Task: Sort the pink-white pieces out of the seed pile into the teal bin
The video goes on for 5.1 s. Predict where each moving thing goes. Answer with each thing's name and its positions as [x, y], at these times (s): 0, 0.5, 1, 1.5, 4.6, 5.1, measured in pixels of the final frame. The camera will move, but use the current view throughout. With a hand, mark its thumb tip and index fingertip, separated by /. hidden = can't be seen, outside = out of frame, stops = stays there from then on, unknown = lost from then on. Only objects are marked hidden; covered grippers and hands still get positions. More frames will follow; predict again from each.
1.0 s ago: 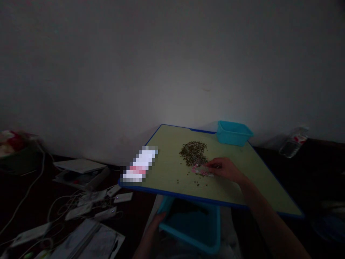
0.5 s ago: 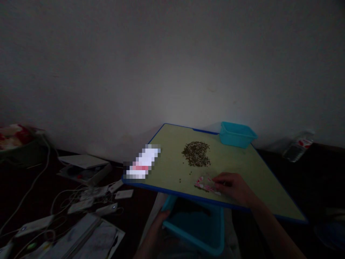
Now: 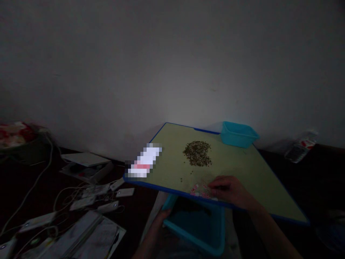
clear scraper with pink-white pattern: [203, 191] [208, 175] [191, 183] [199, 173] [208, 158] [204, 162]
teal plastic bin with seeds: [195, 223] [188, 217] [184, 214] [184, 214] [194, 225] [193, 225]
left hand: [167, 208]/[170, 208] [162, 203]/[164, 204] [159, 202]/[161, 204] [158, 201]/[161, 202] [166, 210]/[173, 213] unknown
right hand: [211, 191]/[208, 191] [215, 175]/[211, 174] [199, 183]/[195, 183] [205, 175]/[202, 173] [215, 157]/[211, 156] [212, 160]/[208, 160]

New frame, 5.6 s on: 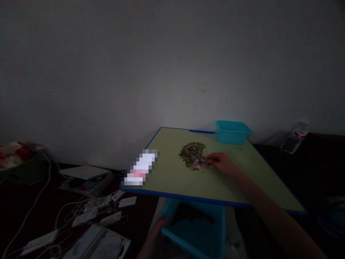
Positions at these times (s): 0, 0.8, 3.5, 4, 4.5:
right hand: [208, 162]/[205, 161] [214, 161]/[212, 161] [210, 162]/[208, 163] stops

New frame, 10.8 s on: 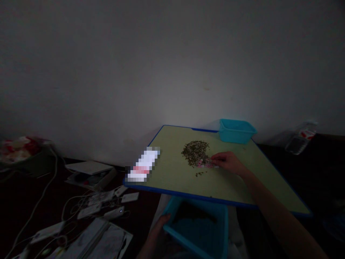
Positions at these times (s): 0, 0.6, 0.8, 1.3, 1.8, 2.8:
clear scraper with pink-white pattern: [207, 163] [204, 163] [203, 164] [204, 165] [204, 167] [212, 180]
left hand: [168, 212]/[174, 216] [168, 212]/[175, 216] [169, 212]/[176, 215] [168, 211]/[176, 216] [169, 211]/[176, 216] [176, 215]/[183, 218]
right hand: [212, 161]/[210, 162] [211, 162]/[208, 162] [210, 162]/[207, 162] [211, 162]/[208, 163] [210, 164]/[207, 164] [220, 179]/[215, 178]

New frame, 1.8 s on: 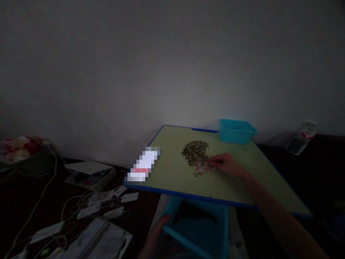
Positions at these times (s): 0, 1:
clear scraper with pink-white pattern: [204, 168] [212, 180]
left hand: [169, 212]/[175, 216] [175, 216]/[183, 218]
right hand: [210, 164]/[207, 165] [220, 180]/[215, 178]

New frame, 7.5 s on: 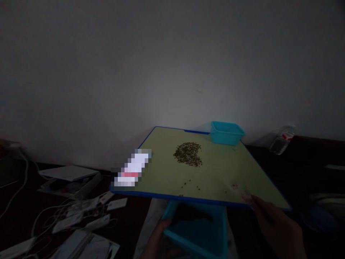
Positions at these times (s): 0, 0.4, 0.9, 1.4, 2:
clear scraper with pink-white pattern: [242, 193] [223, 198] [219, 196] [199, 183] [188, 194]
teal plastic bin with seeds: [196, 227] [202, 229] [198, 229] [189, 227] [191, 228]
left hand: [167, 217]/[174, 216] [173, 217]/[179, 217] [169, 217]/[176, 217] [160, 217]/[163, 217] [163, 215]/[166, 213]
right hand: [256, 207]/[250, 199] [242, 215]/[228, 206] [237, 209]/[226, 203] [212, 187]/[203, 184] [202, 197]/[193, 196]

